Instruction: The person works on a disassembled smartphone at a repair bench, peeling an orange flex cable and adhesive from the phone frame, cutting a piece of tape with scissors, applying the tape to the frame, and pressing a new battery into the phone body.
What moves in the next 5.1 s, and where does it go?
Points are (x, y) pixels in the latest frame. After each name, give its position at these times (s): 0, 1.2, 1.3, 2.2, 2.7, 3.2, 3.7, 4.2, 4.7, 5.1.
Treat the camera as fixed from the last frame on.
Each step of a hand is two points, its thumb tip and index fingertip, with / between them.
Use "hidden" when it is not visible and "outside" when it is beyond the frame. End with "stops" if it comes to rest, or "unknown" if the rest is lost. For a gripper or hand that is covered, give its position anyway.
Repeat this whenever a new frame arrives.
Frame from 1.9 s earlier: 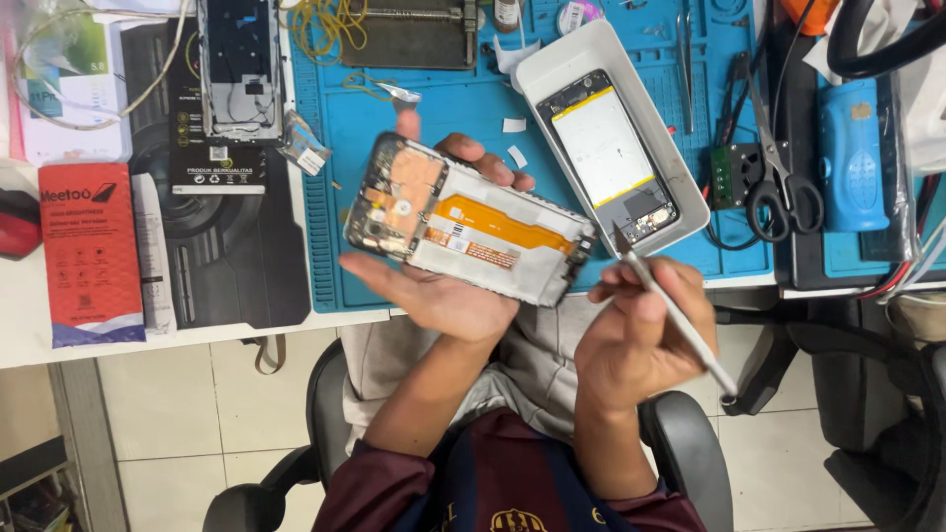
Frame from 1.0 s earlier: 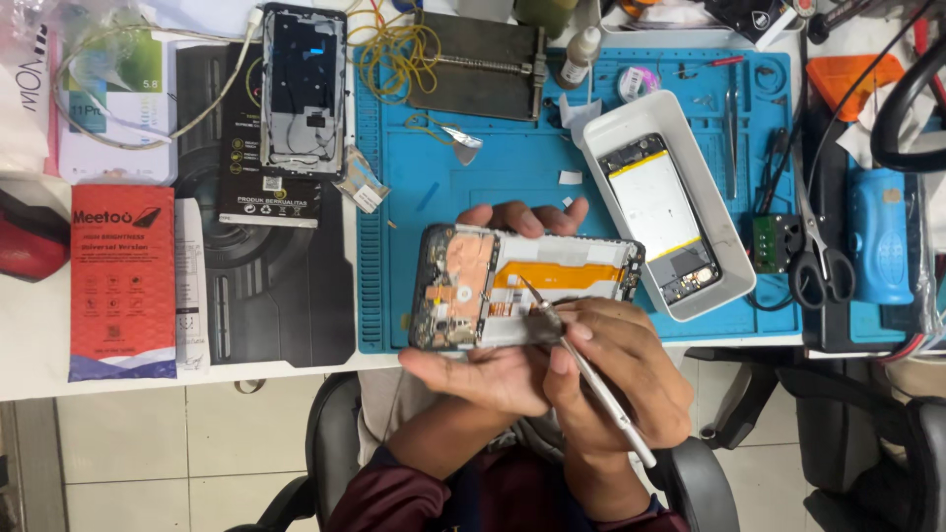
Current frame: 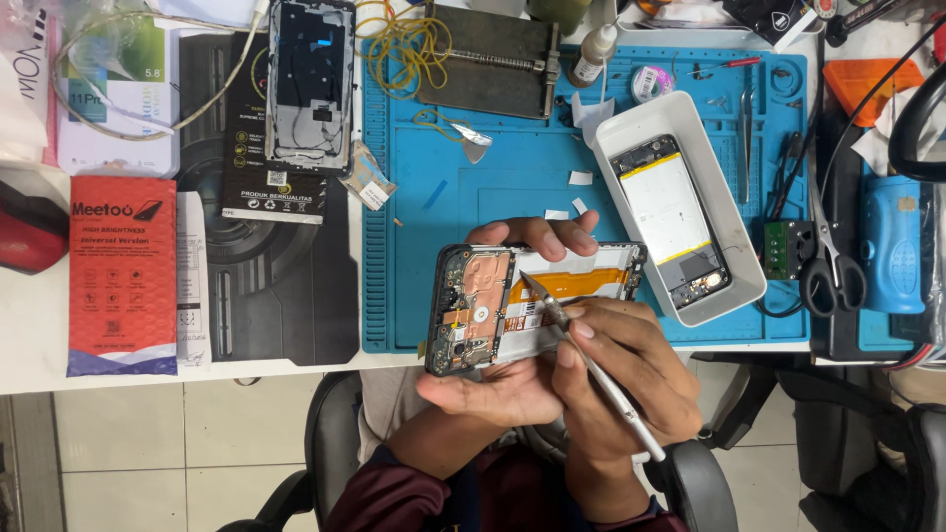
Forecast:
opened phone frame with orange flex cable: (532, 303) (538, 291) (538, 291) (539, 289) (539, 284) (545, 305) (473, 278) (436, 287) (444, 306) (445, 304)
silver craft knife: (594, 369) (600, 357) (600, 357) (603, 357) (651, 369) (654, 301) (658, 284) (625, 377) (577, 376) (569, 364)
left hand: (408, 389)/(495, 241) (419, 378)/(511, 224) (421, 376)/(513, 226) (423, 371)/(512, 220) (424, 373)/(511, 217) (434, 386)/(542, 239) (356, 366)/(422, 215) (304, 387)/(377, 229) (314, 420)/(394, 267) (319, 439)/(396, 256)
right hand: (556, 338)/(578, 320) (564, 325)/(587, 310) (566, 326)/(589, 312) (567, 321)/(589, 307) (626, 337)/(637, 315) (555, 274)/(598, 268) (614, 210)/(630, 192) (600, 358)/(599, 292) (539, 336)/(563, 333) (535, 327)/(559, 322)

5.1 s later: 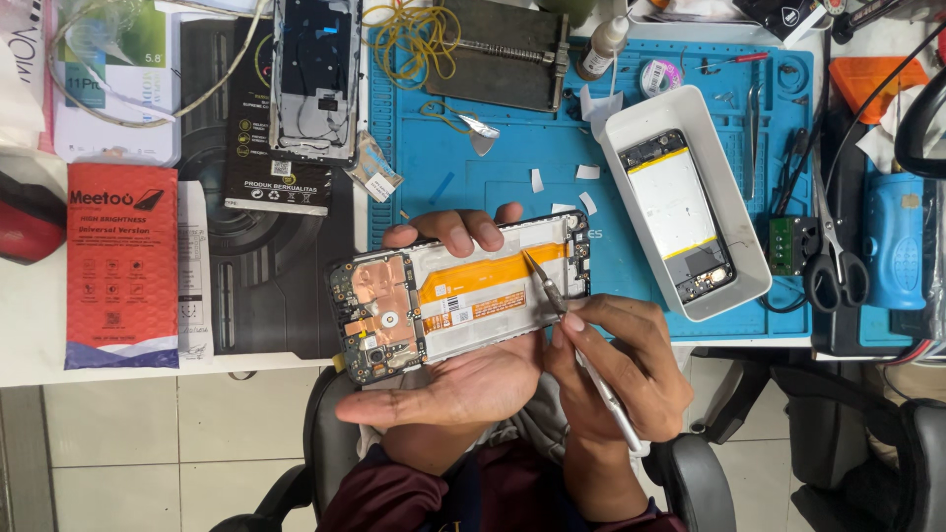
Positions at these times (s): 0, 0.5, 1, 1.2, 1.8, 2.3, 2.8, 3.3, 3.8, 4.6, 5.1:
opened phone frame with orange flex cable: (460, 294) (462, 297) (463, 296) (463, 295) (467, 295) (469, 293) (474, 297) (472, 290) (361, 232) (462, 224) (575, 261)
silver craft knife: (582, 355) (581, 350) (581, 348) (581, 345) (591, 347) (638, 374) (618, 251) (609, 232) (605, 189) (541, 250) hidden
small white tape backing strip: hidden hidden hidden hidden hidden hidden (538, 237) (537, 208) (536, 183) (536, 183) hidden
left hand: (331, 429)/(412, 244) (335, 430)/(415, 247) (332, 425)/(417, 249) (330, 422)/(419, 252) (336, 417)/(421, 246) (344, 413)/(430, 246) (353, 415)/(442, 240) (356, 409)/(436, 229) (225, 287)/(301, 156) (371, 189)/(455, 125) (508, 184)/(629, 159)
right hand: (547, 318)/(573, 313) (543, 314)/(571, 314) (545, 312)/(571, 313) (546, 310)/(572, 311) (556, 307)/(583, 306) (606, 319)/(617, 305) (535, 257)/(555, 239) (556, 220)/(565, 221) (588, 221)/(571, 187) (622, 249)/(608, 219) (688, 248)/(667, 169)

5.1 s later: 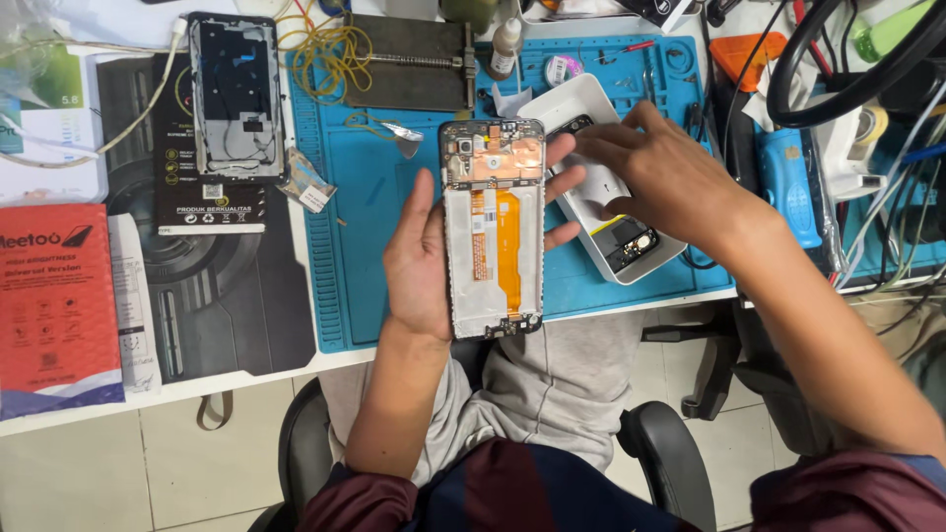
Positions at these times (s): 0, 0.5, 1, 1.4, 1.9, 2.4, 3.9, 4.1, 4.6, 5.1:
opened phone frame with orange flex cable: (494, 229) (482, 226) (450, 201) (454, 201) (454, 190) (501, 161) (505, 171) stops
yellow-edged phone battery: (600, 192) (613, 190) (682, 186) (639, 275) (650, 242) (525, 218) (511, 209) (506, 210) stops
left hand: (420, 165)/(526, 130) (402, 169)/(502, 127) (370, 183)/(450, 123) (389, 178)/(458, 114) (391, 171)/(458, 111) (447, 194)/(479, 142) (458, 196)/(495, 141) (454, 192)/(506, 142) (458, 201)/(491, 152) (458, 204)/(494, 154)
right hand: (610, 215)/(578, 145) (612, 180)/(589, 125) (719, 177)/(725, 163) (681, 227)/(623, 197) (672, 270)/(646, 218) (544, 229)/(585, 177) (533, 216)/(568, 166) (525, 218)/(565, 169) (521, 221)/(561, 172) (519, 230)/(561, 181)

